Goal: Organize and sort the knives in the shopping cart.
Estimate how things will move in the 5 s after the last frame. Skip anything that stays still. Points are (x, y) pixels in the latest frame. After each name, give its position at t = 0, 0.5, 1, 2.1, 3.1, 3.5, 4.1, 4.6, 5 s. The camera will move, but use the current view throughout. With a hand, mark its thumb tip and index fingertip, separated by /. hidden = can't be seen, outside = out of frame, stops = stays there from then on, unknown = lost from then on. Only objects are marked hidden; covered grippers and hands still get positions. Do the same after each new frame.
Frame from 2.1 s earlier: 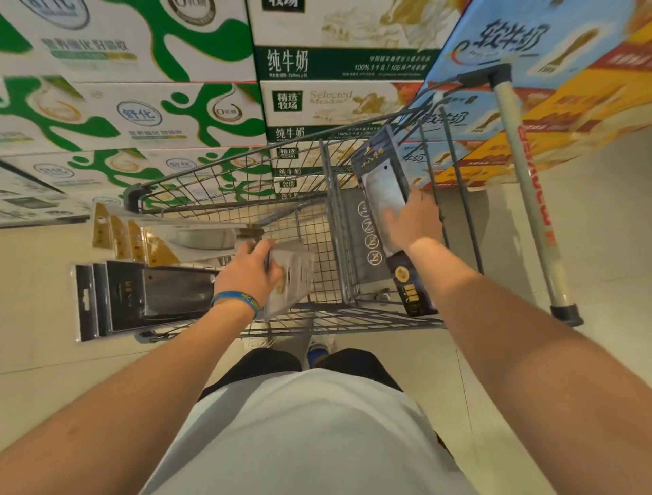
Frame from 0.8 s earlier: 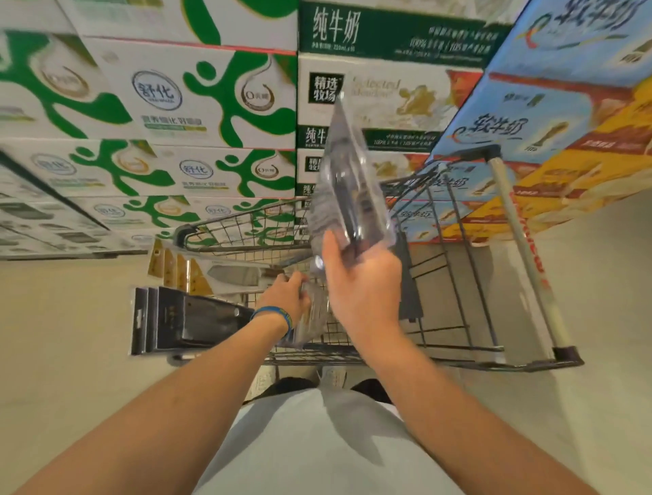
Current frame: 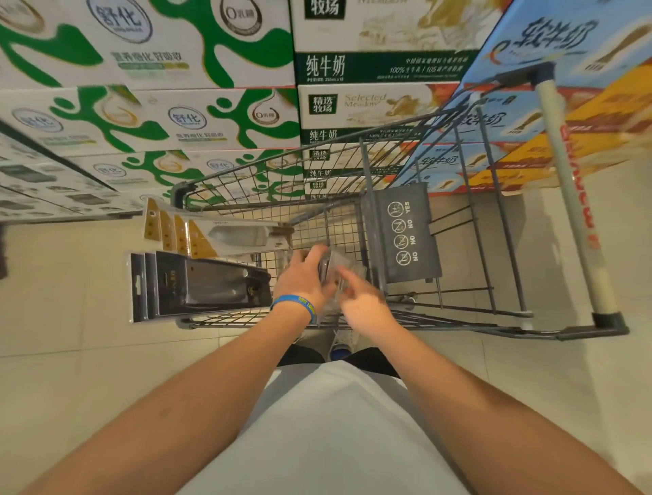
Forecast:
bunch of packaged cleavers: (326, 274) (341, 279) (340, 280) (375, 278) (366, 296) (377, 290) (368, 297) (369, 286) (353, 287)
folding cart child seat with dark flap: (401, 233) (410, 232) (415, 221) stops
left hand: (333, 277)/(324, 250) (333, 274)/(323, 248) (343, 270)/(328, 238) (386, 287)/(383, 264) unknown
right hand: (340, 293)/(335, 269) (415, 272)/(409, 268) (355, 229)/(355, 233) (404, 233)/(416, 245) (331, 271)/(335, 248) (340, 271)/(337, 259) (335, 266)/(337, 263) (326, 264)/(329, 252) (355, 277)/(362, 251)

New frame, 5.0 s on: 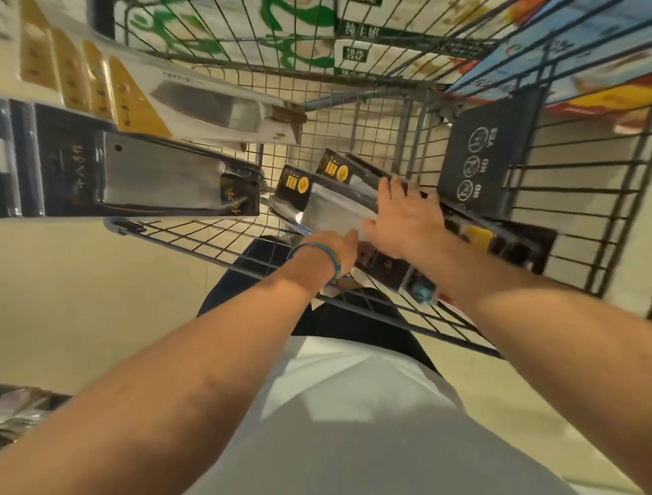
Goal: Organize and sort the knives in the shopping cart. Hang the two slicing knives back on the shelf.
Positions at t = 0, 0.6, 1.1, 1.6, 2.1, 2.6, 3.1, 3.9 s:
bunch of packaged cleavers: (362, 223) (365, 222) (342, 216) (342, 216) (342, 216) (342, 216) hidden hidden
slicing knife in yellow-white package: (209, 107) (209, 107) (209, 107) (179, 88) (241, 87) hidden hidden hidden
slicing knife in yellow-white package: (100, 84) (100, 84) (100, 84) (96, 73) (142, 56) hidden hidden hidden
left hand: (343, 240)/(336, 236) (312, 209)/(306, 212) (166, 151)/(182, 158) (151, 186)/(159, 193) (142, 167)/(146, 154) unknown
right hand: (365, 220)/(387, 181) (360, 170)/(377, 163) (188, 139)/(186, 55) (145, 123)/(155, 53) (194, 47)/(240, 10) unknown

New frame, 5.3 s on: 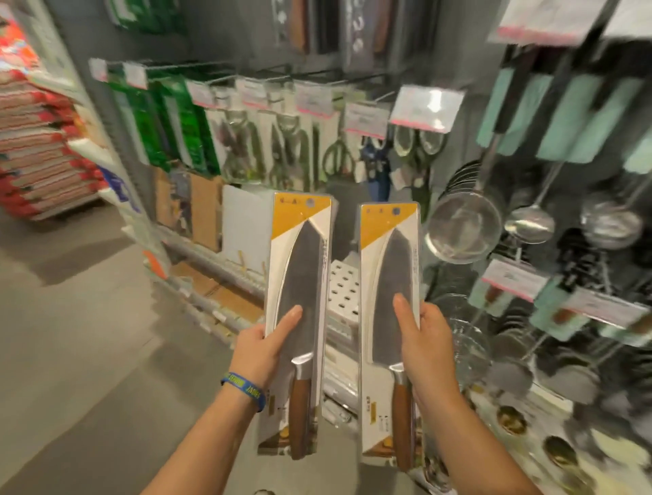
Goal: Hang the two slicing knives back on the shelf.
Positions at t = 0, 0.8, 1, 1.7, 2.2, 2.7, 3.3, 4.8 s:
slicing knife in yellow-white package: (391, 332) (457, 9) outside outside outside outside outside outside
slicing knife in yellow-white package: (295, 325) outside outside outside outside outside outside outside
left hand: (297, 306)/(284, 336) outside/(339, 4) outside outside outside outside outside outside
right hand: (398, 293)/(396, 311) outside outside outside outside outside outside outside

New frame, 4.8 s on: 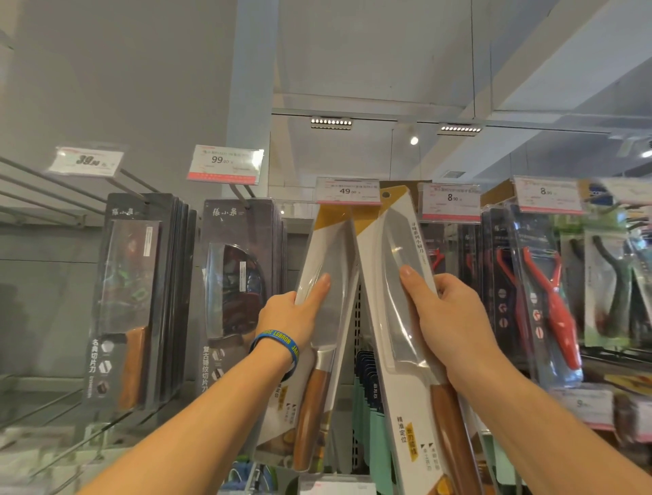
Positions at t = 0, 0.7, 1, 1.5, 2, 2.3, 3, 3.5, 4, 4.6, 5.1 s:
slicing knife in yellow-white package: (410, 352) (400, 355) (411, 320) (422, 317) (388, 349) (369, 352) (354, 343) (354, 338) (353, 343) (353, 346) (365, 344)
slicing knife in yellow-white package: (318, 332) (319, 328) (321, 322) (321, 333) (331, 321) stops
left hand: (325, 275)/(305, 317) (328, 263)/(310, 306) (328, 267)/(303, 309) (324, 272)/(316, 310) (332, 172)/(328, 170) (333, 164)/(332, 166) (338, 169)/(331, 168) (344, 170)/(337, 173) (340, 171)/(335, 172) (345, 174)/(338, 172) (346, 177)/(338, 178)
right hand: (407, 264)/(405, 286) (391, 277)/(391, 295) (410, 235)/(405, 259) (417, 231)/(415, 257) (387, 275)/(385, 295) (371, 277)/(370, 301) (358, 266)/(359, 291) (362, 261)/(360, 286) (359, 271)/(360, 294) (351, 270)/(359, 293) (367, 269)/(369, 291)

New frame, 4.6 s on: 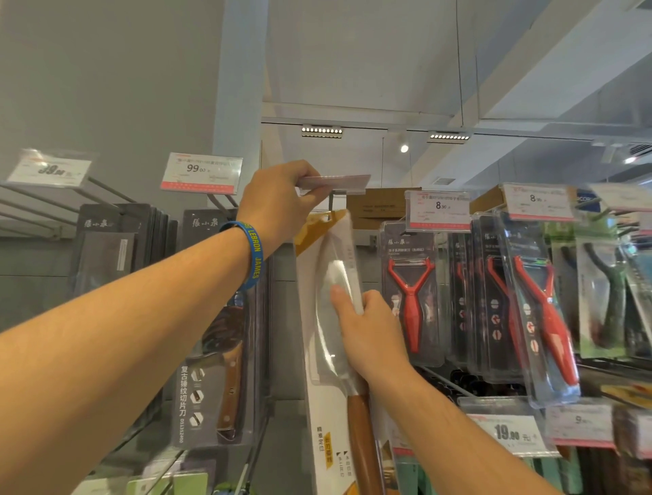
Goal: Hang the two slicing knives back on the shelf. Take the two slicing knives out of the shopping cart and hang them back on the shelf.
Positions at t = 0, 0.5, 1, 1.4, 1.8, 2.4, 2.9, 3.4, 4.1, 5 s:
slicing knife in yellow-white package: (339, 365) (351, 363) (367, 365) (366, 362) (342, 346) (326, 330) (293, 370) hidden hidden hidden
left hand: (329, 181)/(322, 180) (329, 185)/(322, 186) (329, 182)/(321, 183) (331, 182)/(321, 184) (329, 186)/(320, 188) (295, 253)/(302, 245) outside unknown
right hand: (337, 283)/(346, 307) (353, 281)/(356, 304) (368, 284)/(369, 309) (361, 278)/(364, 302) (335, 273)/(347, 286) (352, 293)/(359, 305) outside unknown

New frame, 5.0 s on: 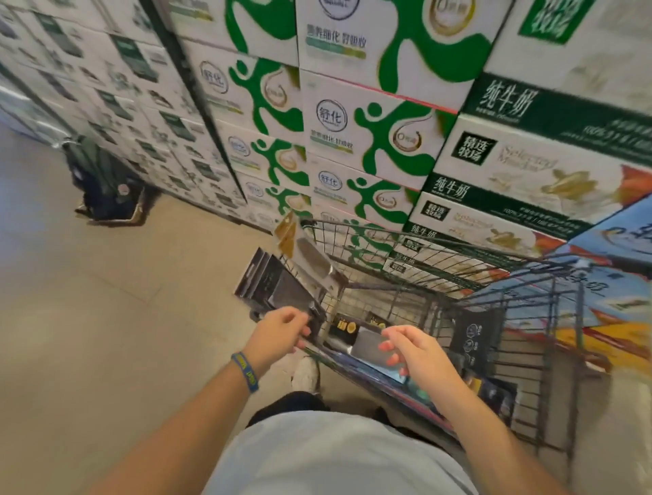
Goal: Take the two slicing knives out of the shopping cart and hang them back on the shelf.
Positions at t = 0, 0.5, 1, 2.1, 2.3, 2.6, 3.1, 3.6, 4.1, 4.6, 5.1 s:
slicing knife in yellow-white package: (312, 259) (310, 256) (336, 262) (447, 205) (510, 205) outside outside outside hidden hidden hidden
slicing knife in yellow-white package: (287, 233) (298, 251) (330, 247) (434, 137) (476, 161) (562, 120) outside outside hidden hidden hidden
left hand: (301, 310)/(308, 318) (293, 227)/(281, 228) (339, 249)/(323, 252) (437, 164)/(430, 171) (497, 181)/(481, 168) (594, 126)/(555, 130) outside outside unknown
right hand: (387, 329)/(378, 333) (361, 314)/(352, 316) (391, 309)/(383, 309) (491, 184)/(471, 170) (599, 177)/(552, 167) outside outside unknown

